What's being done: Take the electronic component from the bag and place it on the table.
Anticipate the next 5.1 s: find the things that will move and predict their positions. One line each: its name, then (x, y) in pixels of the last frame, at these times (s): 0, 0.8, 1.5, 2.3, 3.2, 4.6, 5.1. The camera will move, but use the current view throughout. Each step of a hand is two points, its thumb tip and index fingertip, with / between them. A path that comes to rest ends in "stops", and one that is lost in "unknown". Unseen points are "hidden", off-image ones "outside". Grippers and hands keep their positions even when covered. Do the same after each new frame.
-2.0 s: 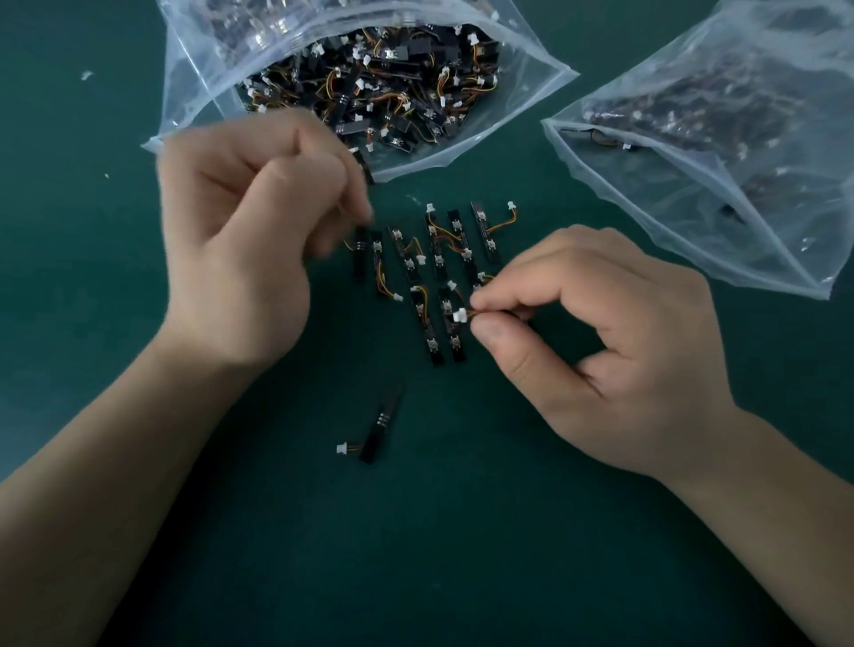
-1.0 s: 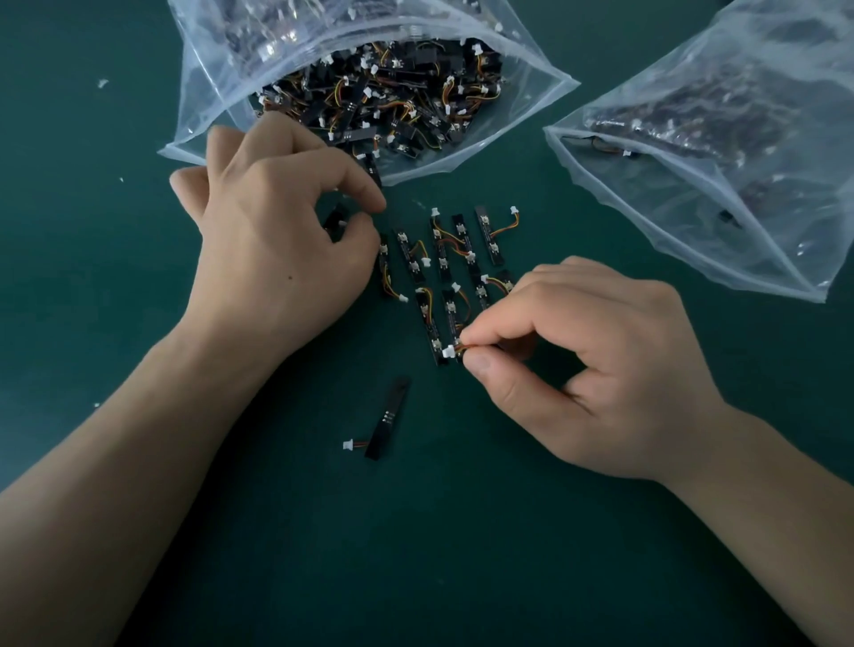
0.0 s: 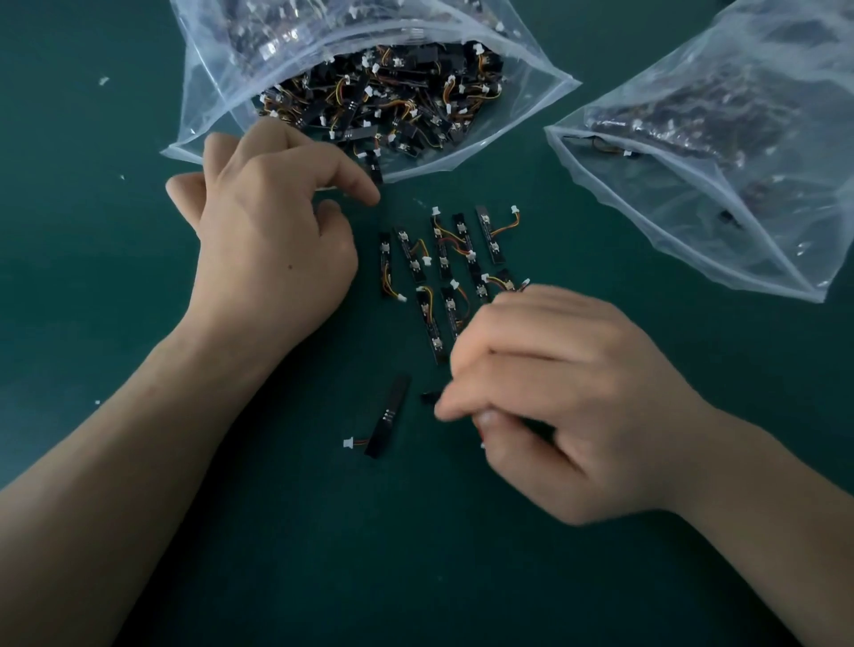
black strip component with orange wires: (447, 400) (489, 331) (321, 283) (84, 214) stops
black strip component with orange wires: (387, 415) (387, 415) (384, 426) (425, 433) (433, 411) (409, 425) (389, 402)
black strip component with orange wires: hidden hidden (348, 190) (361, 205) (374, 205) (370, 208) (363, 204)
left hand: (304, 213)/(372, 193) (447, 257)/(427, 293) (330, 173)/(332, 191) (326, 200)/(365, 185) (294, 202)/(358, 188) (308, 192)/(359, 187) (298, 216)/(374, 202)
right hand: (493, 385)/(460, 400) (513, 313)/(495, 325) (411, 428)/(375, 397) (427, 400)/(434, 409) (428, 381)/(435, 393) (434, 440)/(455, 436) (419, 412)/(442, 418)

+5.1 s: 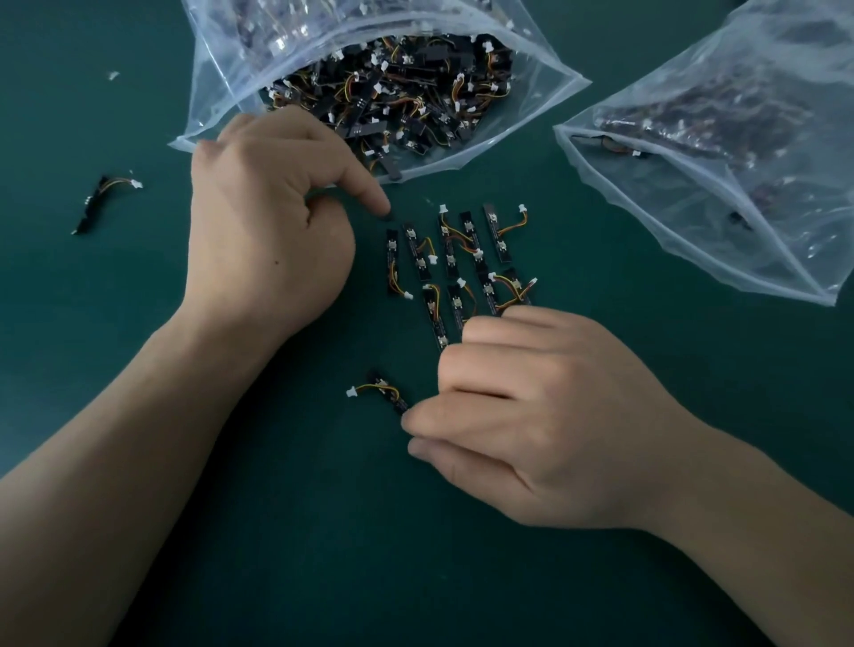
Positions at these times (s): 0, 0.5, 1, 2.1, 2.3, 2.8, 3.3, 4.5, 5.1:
black strip component with orange wires: (394, 399) (391, 410) (419, 383) (420, 386) (418, 364) (403, 329) stops
black strip component with orange wires: (369, 201) (362, 197) (355, 194) (332, 186) (340, 187) hidden hidden (339, 185) (339, 185)
left hand: (305, 212)/(381, 199) (334, 211)/(387, 204) (370, 197)/(368, 163) (335, 173)/(366, 180) (349, 175)/(382, 185) (386, 218)/(396, 193) (328, 174)/(370, 174) (318, 255)/(340, 269) (334, 270)/(357, 275)
right hand: (424, 410)/(446, 417) (431, 393)/(436, 380) (429, 396)/(483, 408) (448, 401)/(461, 405) (446, 386)/(463, 394) (442, 381)/(435, 366) (582, 235)/(559, 233) (576, 238)/(557, 237) (572, 241)/(557, 238)

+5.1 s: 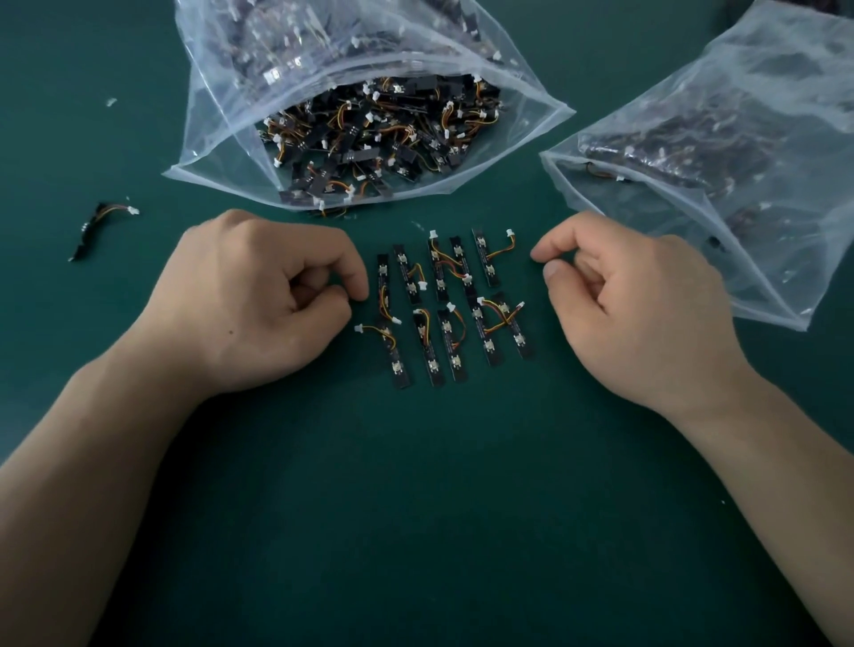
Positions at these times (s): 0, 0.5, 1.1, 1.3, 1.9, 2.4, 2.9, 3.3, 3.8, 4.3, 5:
black strip component with orange wires: (395, 358) (395, 358) (395, 358) (395, 358) (413, 357) (434, 350) hidden hidden hidden hidden hidden
bunch of black wired components: (444, 306) (450, 306) (457, 303) (471, 306) (482, 334) (483, 330) (457, 324) (489, 325) (477, 306) (472, 319) (489, 326)
left hand: (327, 295)/(350, 300) (351, 292)/(396, 285) (383, 291)/(454, 267) (374, 293)/(435, 277) (391, 349)/(441, 314) (429, 336)/(448, 300) (453, 327)/(471, 288) (424, 310)/(449, 284) (408, 309)/(428, 299) (430, 332)/(459, 293) (439, 315)/(462, 298)
right hand: (558, 264)/(544, 262) (527, 264)/(509, 267) (471, 297)/(448, 254) (501, 250)/(483, 255) (561, 289)/(552, 323) (452, 356)/(538, 282) (468, 346)/(472, 312) (465, 368)/(495, 279) (515, 305)/(510, 247) (538, 316)/(519, 294) (494, 353)/(493, 265)

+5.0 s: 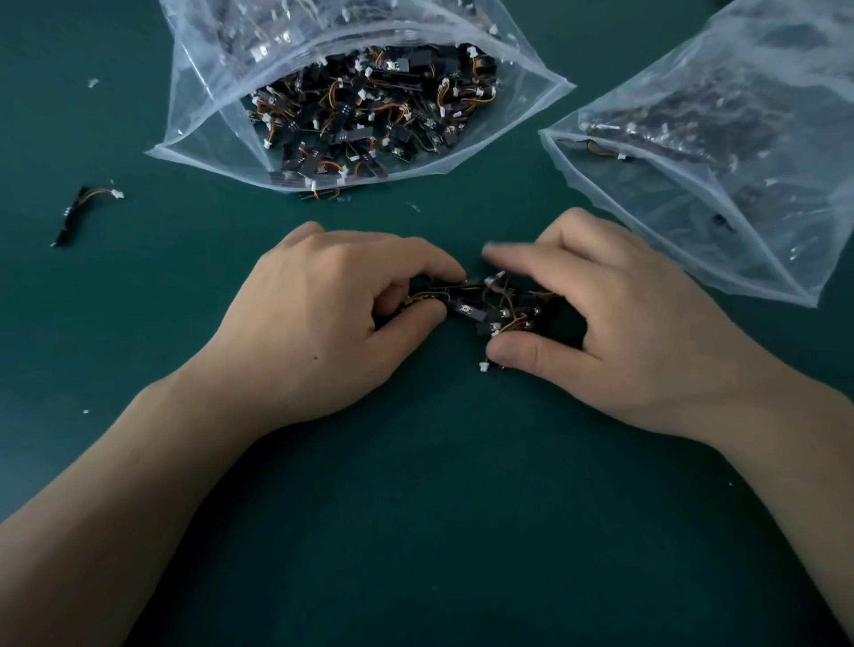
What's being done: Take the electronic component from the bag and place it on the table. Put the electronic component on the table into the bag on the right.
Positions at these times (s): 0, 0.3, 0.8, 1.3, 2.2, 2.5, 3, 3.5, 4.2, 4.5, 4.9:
bunch of black wired components: (488, 307) (492, 314) (489, 307) (485, 303) (489, 303) (488, 297) (654, 154) (634, 166) (653, 145) (637, 149) hidden
clear plastic bag partly filled with components: (717, 152) (717, 152) (717, 152) (717, 152) (717, 152) (717, 152) (751, 128) (762, 126) (760, 135) (754, 131) (747, 128)
left hand: (437, 297)/(461, 279) (453, 316)/(474, 297) (461, 323)/(492, 305) (460, 299)/(460, 294) (454, 288)/(452, 290) (464, 287)/(456, 286) (456, 267)/(461, 244) (457, 282)/(464, 257) (455, 291)/(468, 275) (455, 292)/(469, 281) (374, 244)/(384, 263)
right hand: (494, 335)/(491, 247) (490, 337)/(494, 291) (494, 311)/(507, 296) (497, 307)/(520, 298) (491, 315)/(512, 302) (499, 305)/(520, 304) (672, 176)/(702, 187) (646, 186)/(662, 177) (608, 190)/(647, 142) (596, 206)/(625, 188) (603, 216)/(577, 193)

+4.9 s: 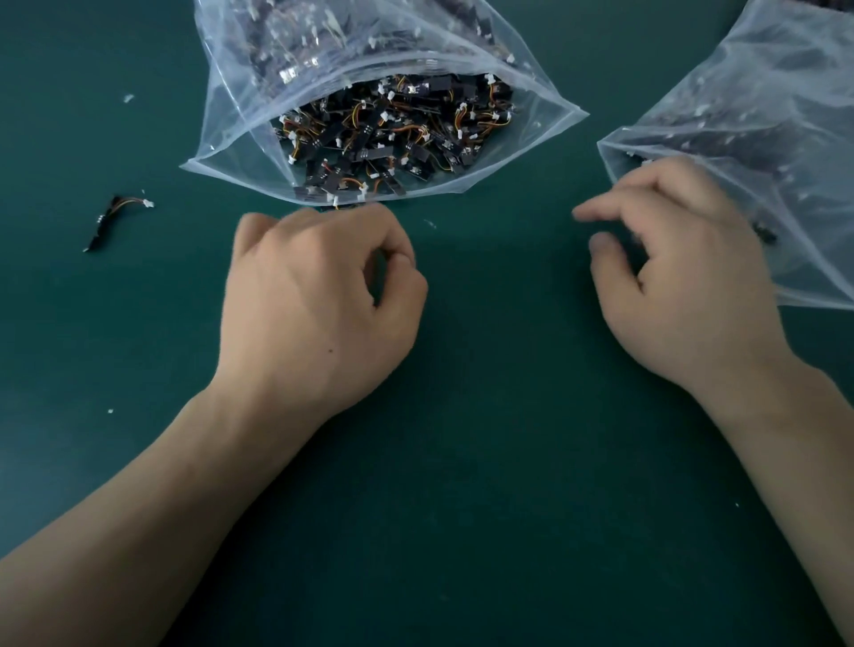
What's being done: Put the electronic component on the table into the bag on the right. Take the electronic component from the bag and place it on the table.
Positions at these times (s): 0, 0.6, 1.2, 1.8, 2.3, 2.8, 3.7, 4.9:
black strip component with orange wires: (103, 224) (103, 224) (218, 255) (326, 245) (409, 237) (408, 238) (380, 257) (442, 297)
black strip component with orange wires: (351, 210) (351, 210) (351, 210) (453, 232) (454, 242) (466, 243) (478, 245) (464, 257)
left hand: (392, 256)/(401, 275) (277, 214)/(235, 201) (391, 244)/(317, 171) (442, 290)/(442, 212) (393, 251)/(410, 230) (381, 242)/(401, 231) (400, 253)/(390, 235) (438, 278)/(439, 281)
right hand: (612, 236)/(588, 214) (629, 281)/(553, 248) (569, 266)/(540, 261) (540, 270)/(524, 226) (465, 241)/(472, 237) (470, 248)/(465, 235) (505, 241)/(484, 240) (469, 255)/(461, 240)

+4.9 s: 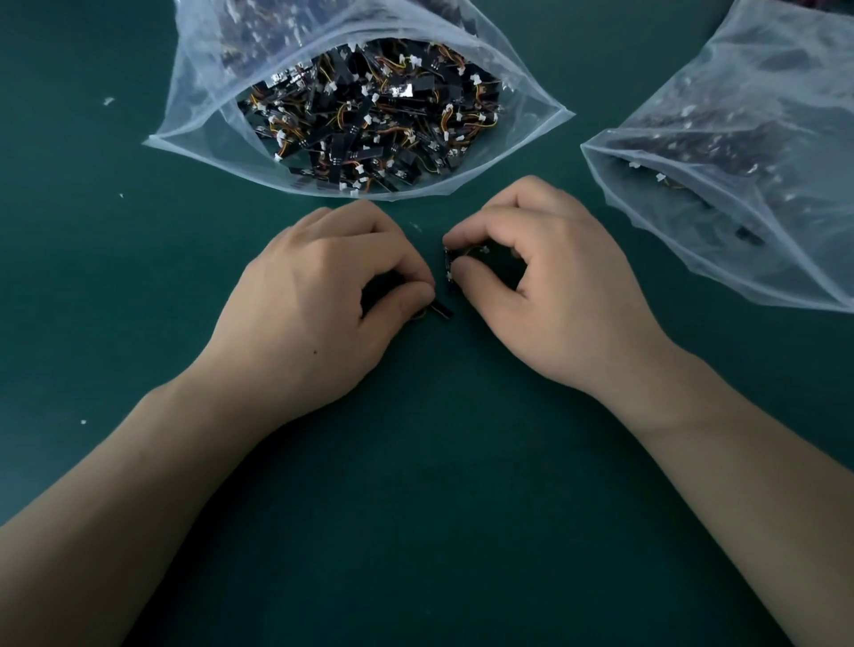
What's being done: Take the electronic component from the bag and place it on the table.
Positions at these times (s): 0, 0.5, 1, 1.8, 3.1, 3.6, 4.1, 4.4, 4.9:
black strip component with orange wires: (427, 303) (426, 302) (422, 295) (414, 283) (354, 276) (353, 278) (353, 278) (353, 278) hidden
black strip component with orange wires: (448, 261) (446, 250) (444, 259) (441, 271) (403, 270) (403, 270) (396, 279) (396, 268) (396, 268)
left hand: (424, 283)/(426, 286) (422, 276)/(415, 285) (437, 267)/(398, 264) (403, 295)/(394, 249) (369, 280)/(342, 233) (366, 302)/(367, 205) (347, 296)/(365, 196) (375, 290)/(374, 197) (400, 279)/(382, 215)
right hand: (456, 259)/(448, 244) (450, 276)/(453, 276) (446, 288)/(445, 273) (454, 266)/(450, 244) (438, 248)/(434, 204) (433, 258)/(430, 216) (414, 287)/(409, 248) (425, 276)/(423, 224) (365, 146)/(377, 156)

